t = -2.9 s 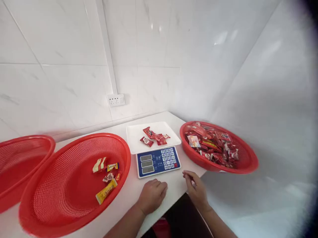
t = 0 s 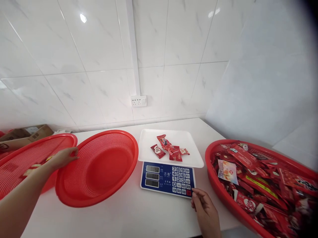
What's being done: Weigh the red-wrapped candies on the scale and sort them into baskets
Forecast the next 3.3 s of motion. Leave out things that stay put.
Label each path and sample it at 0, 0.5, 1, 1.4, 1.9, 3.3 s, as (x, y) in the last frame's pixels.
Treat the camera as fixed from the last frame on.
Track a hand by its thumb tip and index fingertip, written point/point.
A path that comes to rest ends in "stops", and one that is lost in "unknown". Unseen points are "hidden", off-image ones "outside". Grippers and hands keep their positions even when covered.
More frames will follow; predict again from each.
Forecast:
red perforated plastic basket: (98, 168) (97, 159) (100, 151) stops
dark red candy with white label: (158, 151) (158, 151) (158, 151) (152, 144) hidden (102, 164)
red candy with black and white lettering: (163, 141) (163, 141) (163, 141) (163, 141) (165, 142) (121, 159)
left hand: (85, 152)/(76, 158) (78, 148)/(76, 151) (150, 152)/(160, 151) (147, 148)/(154, 142) (163, 140)/(164, 134) (182, 154)/(179, 144)

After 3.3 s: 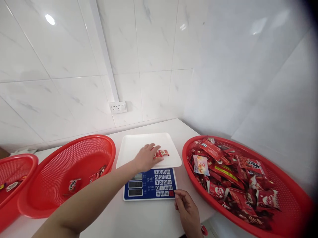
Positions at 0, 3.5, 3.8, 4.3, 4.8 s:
handful of red-wrapped candies: hidden hidden hidden (218, 151) (178, 137)
right hand: (176, 194)/(173, 193) (196, 146)/(195, 137) (216, 154)/(210, 141) (218, 154)/(214, 147) (171, 132)/(171, 129)

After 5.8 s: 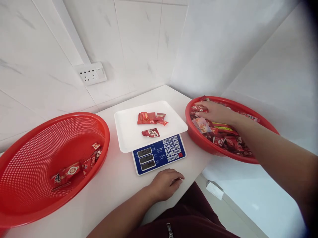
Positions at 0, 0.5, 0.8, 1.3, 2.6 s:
right hand: (197, 113)/(195, 105) (213, 120)/(211, 113) (213, 120)/(211, 116) (221, 132)/(215, 122) (216, 126)/(214, 124)

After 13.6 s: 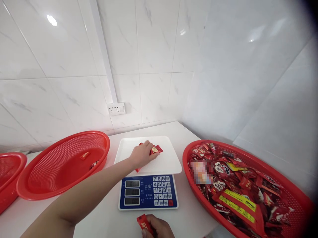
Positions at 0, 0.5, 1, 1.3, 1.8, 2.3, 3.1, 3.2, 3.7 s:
flat red packet with gold print: (143, 146) (148, 146) (136, 175) (139, 174) (136, 174) hidden hidden hidden hidden
red candy with cream picture: (156, 150) (151, 150) (147, 164) (151, 165) (143, 164) hidden hidden hidden hidden
small bright red candy: hidden hidden (143, 224) (144, 223) (144, 223) (149, 211) (150, 165) stops
pale pink and orange packet: (202, 173) (202, 173) (202, 173) (202, 173) (202, 173) (202, 173) (202, 173) (202, 173) (207, 169)
left hand: (158, 153)/(152, 150) (152, 156)/(148, 148) (147, 174)/(144, 165) (148, 175)/(146, 166) (140, 170)/(139, 163) (95, 155)/(92, 143) (147, 233)/(150, 233) (146, 230)/(149, 230) (146, 229)/(150, 229)

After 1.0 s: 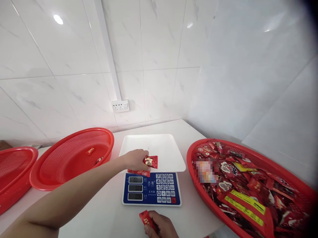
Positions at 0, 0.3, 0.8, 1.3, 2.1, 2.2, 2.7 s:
small bright red candy: (146, 219) (147, 218) (147, 218) (152, 207) (153, 162) stops
pale pink and orange packet: (207, 172) (207, 172) (207, 172) (207, 172) (207, 172) (207, 172) (213, 168)
left hand: (150, 171)/(147, 163) (151, 172)/(149, 163) (143, 167)/(142, 160) (99, 151)/(96, 139) (150, 228)/(153, 229) (148, 225)/(152, 225) (149, 224)/(153, 224)
right hand: (144, 226)/(143, 222) (144, 226)/(144, 223) (144, 226)/(143, 221) (150, 211)/(146, 207) (149, 164)/(156, 143) (158, 162)/(162, 141) (216, 179)/(217, 161)

